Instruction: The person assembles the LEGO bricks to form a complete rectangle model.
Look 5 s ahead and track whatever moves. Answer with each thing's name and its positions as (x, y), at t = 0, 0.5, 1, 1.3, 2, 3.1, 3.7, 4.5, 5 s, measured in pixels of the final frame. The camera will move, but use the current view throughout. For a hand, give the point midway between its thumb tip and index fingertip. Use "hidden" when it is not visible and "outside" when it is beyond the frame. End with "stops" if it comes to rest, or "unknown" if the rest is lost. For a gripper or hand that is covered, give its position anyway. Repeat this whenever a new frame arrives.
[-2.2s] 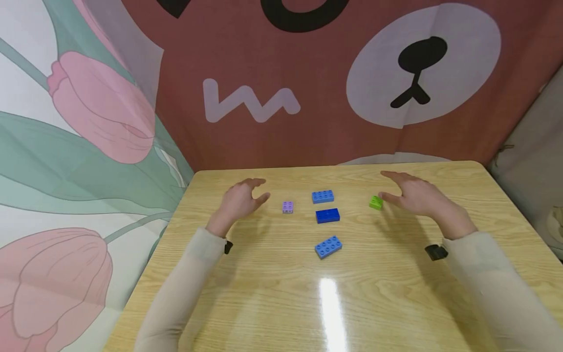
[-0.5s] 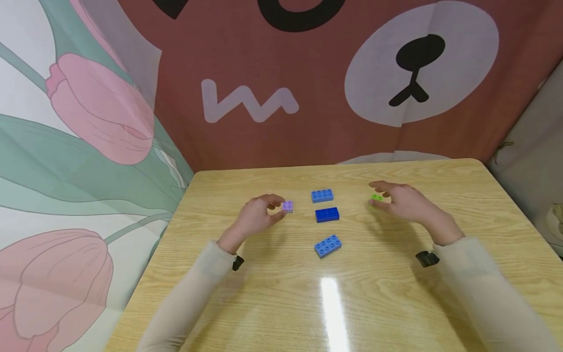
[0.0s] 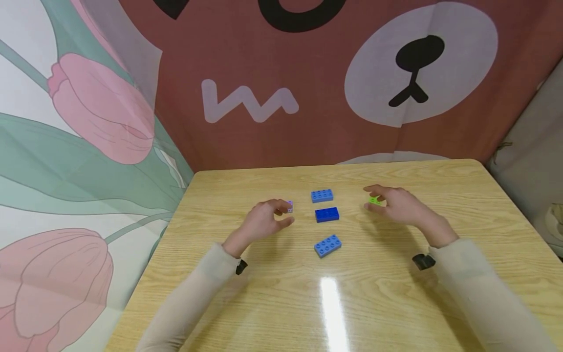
light blue 2x4 LEGO brick: (327, 245) (327, 245) (327, 245) (327, 245) (327, 245) (328, 244) (327, 243) (317, 234) (314, 227)
left hand: (296, 215) (302, 220) (310, 225) (315, 231) (322, 240) (327, 248) (323, 246) (313, 234) (309, 228)
right hand: (367, 198) (362, 201) (357, 203) (354, 204) (346, 207) (335, 210) (336, 213) (342, 215) (347, 217)

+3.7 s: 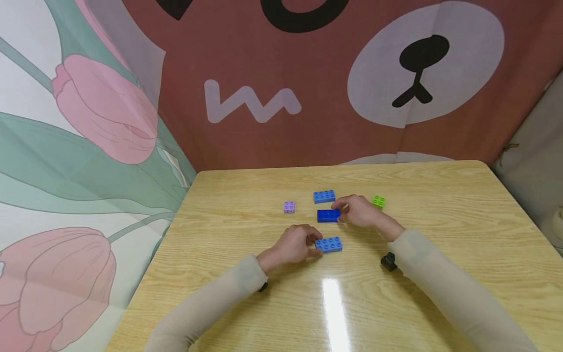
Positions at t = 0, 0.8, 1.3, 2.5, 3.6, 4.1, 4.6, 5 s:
light blue 2x4 LEGO brick: (329, 244) (319, 234) (316, 228) (317, 222) stops
dark blue 2x4 LEGO brick: (329, 215) (334, 217) (339, 218) (339, 222) stops
left hand: (325, 247) (314, 235) (311, 229) (313, 223) stops
right hand: (338, 214) (344, 216) (349, 218) (350, 222) (344, 204) (339, 197) (337, 194) (335, 194)

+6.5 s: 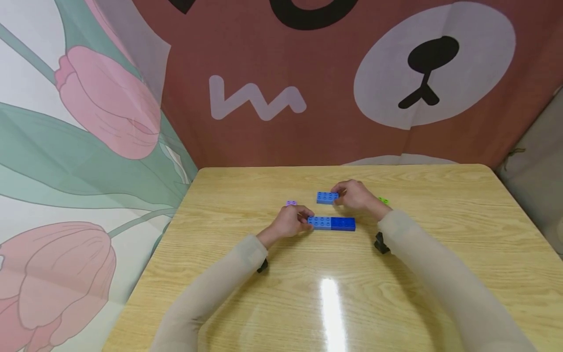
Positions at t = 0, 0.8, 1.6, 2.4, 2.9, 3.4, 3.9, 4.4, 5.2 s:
light blue 2x4 LEGO brick: (328, 198) (334, 200) (335, 209) (333, 217) stops
right hand: (335, 198) (342, 201) (343, 210) (340, 218) stops

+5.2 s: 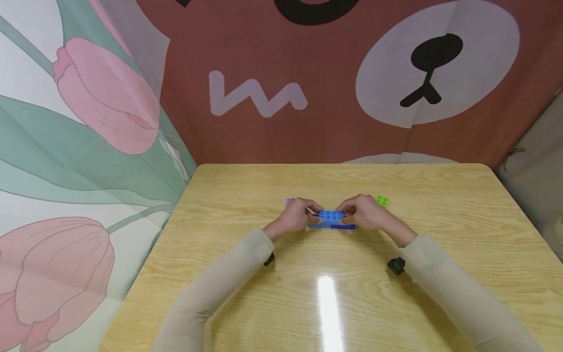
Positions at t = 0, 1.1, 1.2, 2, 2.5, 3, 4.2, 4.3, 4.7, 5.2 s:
right hand: (340, 217) (340, 218) (340, 218) (345, 210) (351, 204) (359, 200) (381, 193) (382, 193) (381, 197) (381, 200)

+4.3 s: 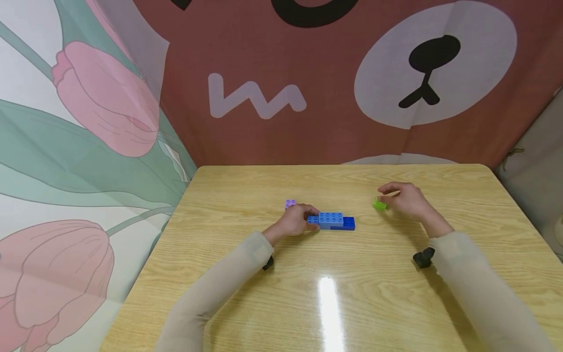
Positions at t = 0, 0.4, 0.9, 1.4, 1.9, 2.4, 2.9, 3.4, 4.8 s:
lime green 2x2 LEGO brick: (381, 204) (381, 204) (380, 202) (378, 203) (369, 205) (359, 209) (352, 214) (349, 218) (348, 219)
right hand: (381, 194) (380, 198) (380, 201) (378, 202) (369, 203) (359, 210) (353, 214) (349, 218) (348, 219)

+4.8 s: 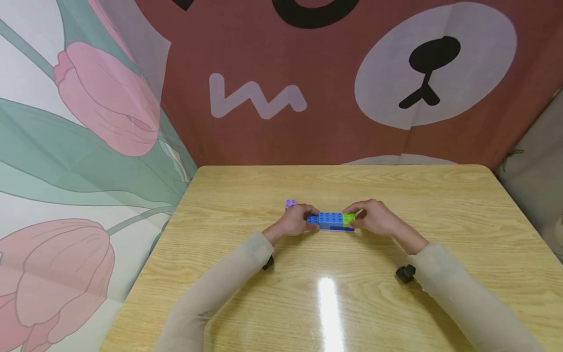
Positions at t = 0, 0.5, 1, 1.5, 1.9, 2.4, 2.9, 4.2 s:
light purple 2x2 LEGO brick: (290, 203) (290, 203) (290, 203) (290, 203) (290, 203) (292, 206) (293, 206) (311, 215)
left hand: (322, 222) (323, 222) (317, 216) (304, 204) (298, 202) (297, 207) (298, 208) (316, 217)

